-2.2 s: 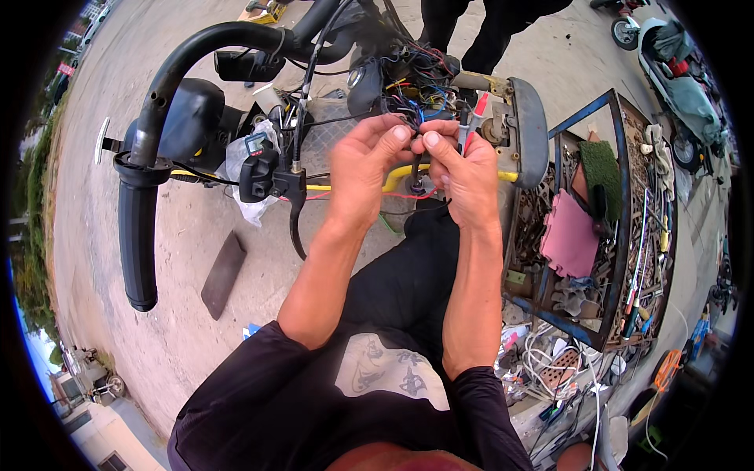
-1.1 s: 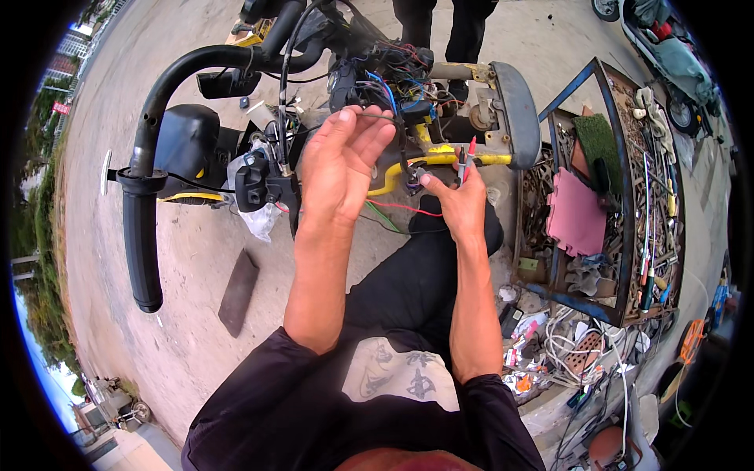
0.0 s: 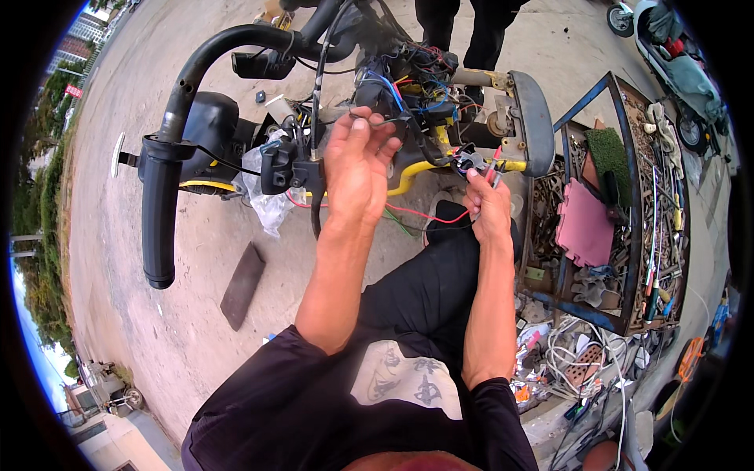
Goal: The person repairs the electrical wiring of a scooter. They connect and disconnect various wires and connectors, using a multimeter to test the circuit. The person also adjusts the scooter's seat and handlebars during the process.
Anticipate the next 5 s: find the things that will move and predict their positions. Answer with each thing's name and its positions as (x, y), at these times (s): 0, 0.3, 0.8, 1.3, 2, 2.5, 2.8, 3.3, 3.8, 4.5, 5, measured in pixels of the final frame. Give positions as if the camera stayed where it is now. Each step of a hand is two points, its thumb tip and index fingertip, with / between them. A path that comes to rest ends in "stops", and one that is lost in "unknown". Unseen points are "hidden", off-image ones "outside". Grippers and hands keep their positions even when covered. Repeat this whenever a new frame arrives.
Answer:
red and black multimeter probes: (495, 168) (508, 170) (524, 175) (524, 177) (525, 174) (530, 161) (531, 157) (515, 170) (512, 171) (508, 168) (507, 167)
grey switch socket with sleeved cable: (469, 162) (482, 161) (507, 158) (508, 160) (507, 159) (507, 147) (503, 149) (496, 162) (493, 163) (486, 159) (483, 157)
thin black wire: (356, 115) (356, 115) (352, 122) (354, 123) (369, 123) (391, 123) (393, 123) (356, 118) (356, 106) (358, 65) (356, 68)
left hand: (361, 121)/(364, 111) (363, 123)/(360, 111) (364, 131)/(354, 113) (366, 131)/(355, 115) (381, 133)/(371, 118) (397, 127)/(397, 122) (403, 128)/(402, 122) (355, 121)/(365, 115) (358, 106)/(359, 110) (360, 66)/(362, 67) (358, 69)/(355, 68)
right hand: (470, 169)/(478, 176) (492, 167)/(495, 174) (519, 168)/(515, 176) (525, 166)/(516, 176) (528, 163)/(513, 165) (518, 149)/(517, 157) (513, 149)/(513, 154) (510, 160)/(503, 167) (510, 160)/(502, 166) (500, 157)/(497, 166) (499, 156)/(495, 166)

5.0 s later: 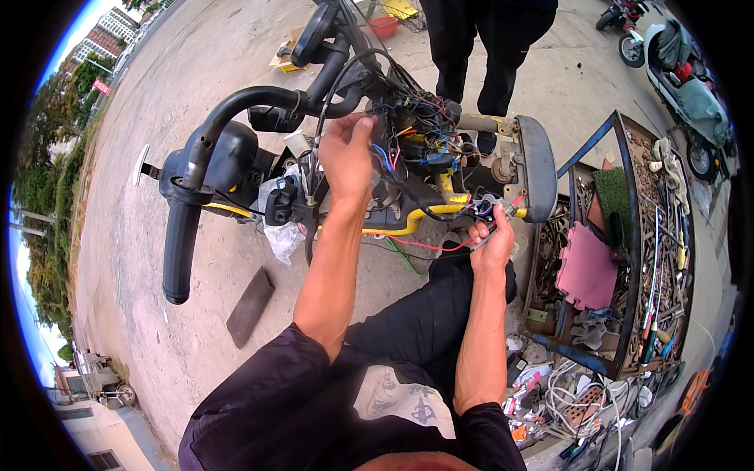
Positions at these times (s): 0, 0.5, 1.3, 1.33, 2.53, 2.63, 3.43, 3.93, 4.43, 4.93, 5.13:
red and black multimeter probes: (508, 213) (508, 212) (507, 207) (507, 207) (498, 197) (495, 196) (486, 189) (495, 185) (468, 104) (442, 98) (448, 98)
grey switch socket with sleeved cable: (483, 205) (486, 204) (482, 200) (482, 199) (470, 195) (467, 194) (461, 190) stops
thin black wire: (365, 117) (350, 130) (357, 126) (359, 125) (363, 112) (357, 111) (348, 118) (345, 122) stops
left hand: (367, 118)/(364, 116) (344, 132)/(359, 126) (369, 136)/(362, 129) (370, 136)/(363, 128) (362, 118)/(363, 117) (359, 115)/(360, 113) (347, 116)/(348, 114) (344, 121)/(341, 115) (339, 123)/(340, 121) stops
right hand: (501, 203)/(497, 213) (503, 201)/(496, 208) (500, 198)/(493, 204) (500, 198)/(493, 204) (483, 193)/(478, 192) (480, 194)/(476, 193) (473, 192)/(475, 188) (483, 187)/(489, 180) (456, 110)/(459, 105) (437, 115)/(433, 112) (438, 112)/(438, 111)

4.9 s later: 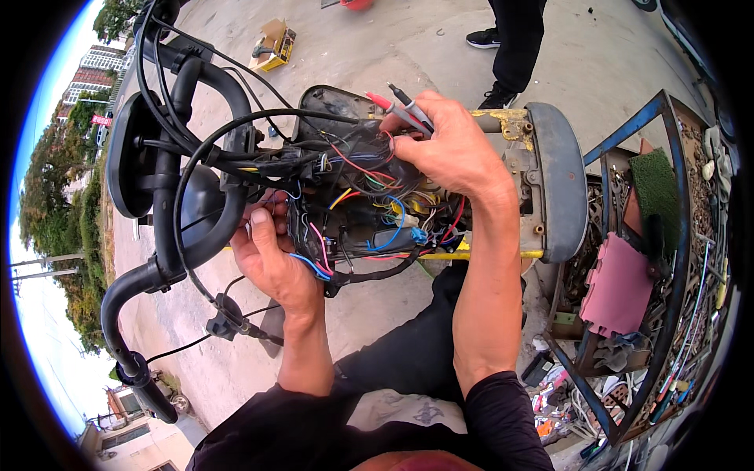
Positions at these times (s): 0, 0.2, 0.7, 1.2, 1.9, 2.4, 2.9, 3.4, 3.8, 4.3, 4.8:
red and black multimeter probes: (404, 111) (413, 108) (443, 106) (448, 109) (493, 123) (498, 127) (493, 119) (488, 119) (491, 116) (505, 128) (514, 206)
thin black wire: (259, 206) (260, 205) (272, 197) (261, 205) (269, 200) (270, 198) (269, 198) (268, 197) (265, 196) (263, 194) (257, 206)
left hand: (255, 207)/(258, 200) (256, 208)/(260, 201) (273, 204)/(270, 193) (257, 208)/(265, 192) (270, 202)/(269, 183) (272, 203)/(272, 185) (274, 204)/(271, 186) (272, 204)/(267, 184) (264, 202)/(264, 190) (259, 198)/(262, 192) (302, 242)/(262, 205)
right hand: (398, 142)/(395, 133) (399, 136)/(402, 131) (418, 130)/(422, 128) (421, 122)/(420, 124) (474, 122)/(458, 131) (480, 126)/(464, 136) (478, 121)/(463, 132) (471, 116)/(457, 128) (473, 115)/(456, 126) (489, 123)/(468, 130) (490, 198)/(477, 189)

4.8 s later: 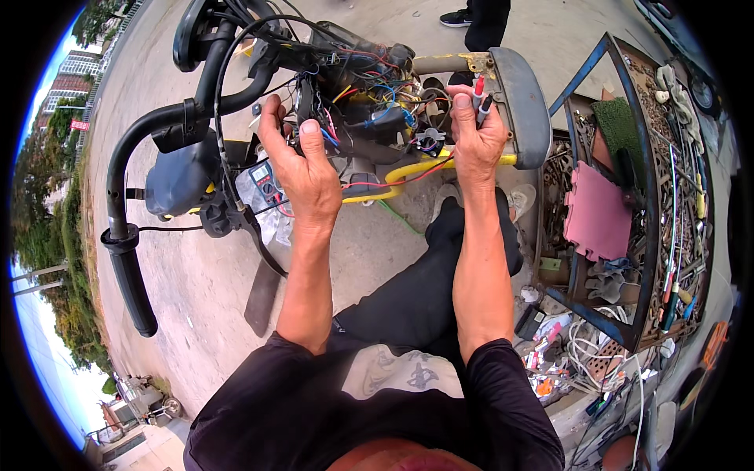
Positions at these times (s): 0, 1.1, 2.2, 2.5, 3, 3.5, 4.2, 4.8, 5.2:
red and black multimeter probes: (481, 100) (453, 134) (458, 139) (465, 138) (474, 131) (486, 132) (494, 125) (480, 127) (477, 128)
grey switch socket with sleeved cable: (429, 141) (425, 138) (433, 146) (438, 144) (443, 140) (450, 138) (453, 134) (445, 142) (443, 146)
left hand: (311, 121)/(276, 100) (395, 176)/(387, 162) (381, 123)/(378, 97) (375, 128)/(368, 110) (370, 128)/(371, 111) (376, 134)/(374, 118) (362, 138)/(368, 114) (362, 141)/(364, 115) (368, 143)/(368, 112)
right hand: (461, 92)/(450, 92) (435, 141)/(440, 137) (443, 144)/(444, 140) (450, 142)/(451, 140) (456, 137)/(456, 136) (465, 134)/(466, 134) (472, 129)/(469, 130) (460, 134)/(459, 136) (460, 136)/(460, 139)

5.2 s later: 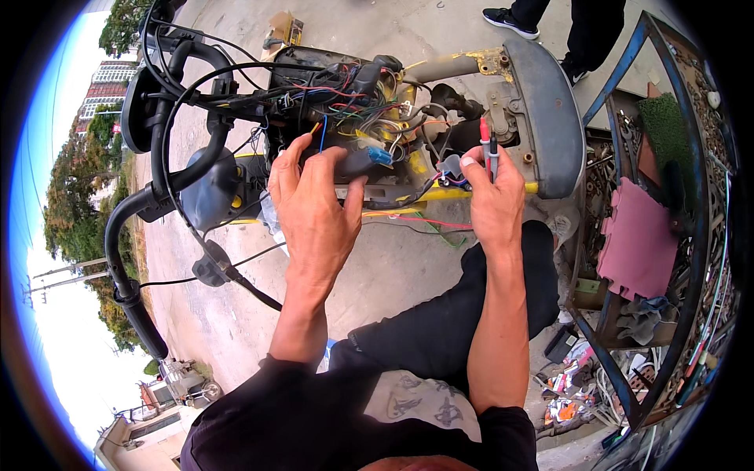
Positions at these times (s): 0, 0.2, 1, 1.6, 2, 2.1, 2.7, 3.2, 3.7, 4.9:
red and black multimeter probes: (489, 150) (483, 142) (481, 139) (479, 136) (474, 139) (475, 143) (458, 134) (455, 130) (466, 132) (430, 100)
grey switch socket with sleeved cable: (452, 170) (451, 168) (450, 187) (446, 170) (439, 167) (440, 167) (433, 166) (434, 165) (440, 167) (440, 168)
left hand: (352, 181)/(344, 149) (346, 171)/(349, 133) (353, 164)/(352, 126) (351, 167)/(347, 141) (355, 182)/(354, 155) (357, 184)/(354, 156) (358, 190)/(355, 165) (357, 187)/(351, 163) (361, 183)/(349, 157) (364, 173)/(342, 156)
right hand: (467, 162)/(470, 163) (465, 156)/(467, 157) (478, 153)/(482, 152) (461, 150)/(465, 141) (458, 150)/(458, 145) (458, 151)/(458, 146) (448, 151)/(448, 145) (448, 145)/(454, 145) (456, 146)/(466, 148) (426, 110)/(424, 103)

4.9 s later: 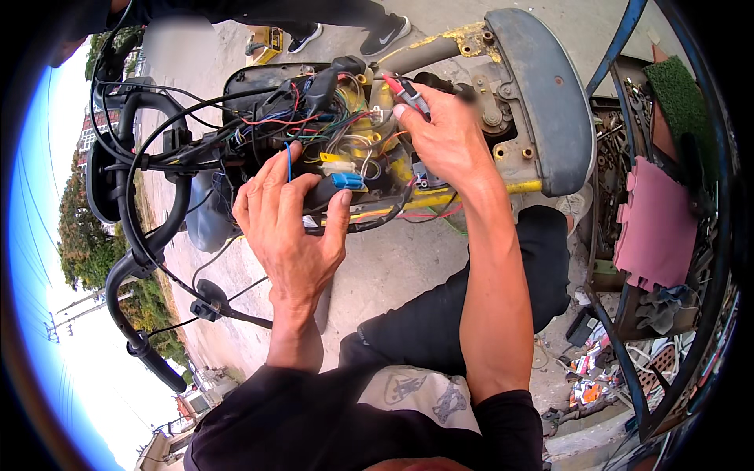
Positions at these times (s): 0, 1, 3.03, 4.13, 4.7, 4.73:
red and black multimeter probes: (408, 94) (435, 84) (491, 190) (278, 195) stops
left hand: (339, 193)/(312, 180) (340, 204)/(317, 185) (442, 291)/(406, 245) (377, 252)/(376, 241) (415, 280)/(416, 278) (414, 280)/(415, 278)
right hand: (403, 108)/(402, 98) (390, 117)/(392, 94) (487, 189)/(468, 178) (460, 354)/(458, 347) unknown

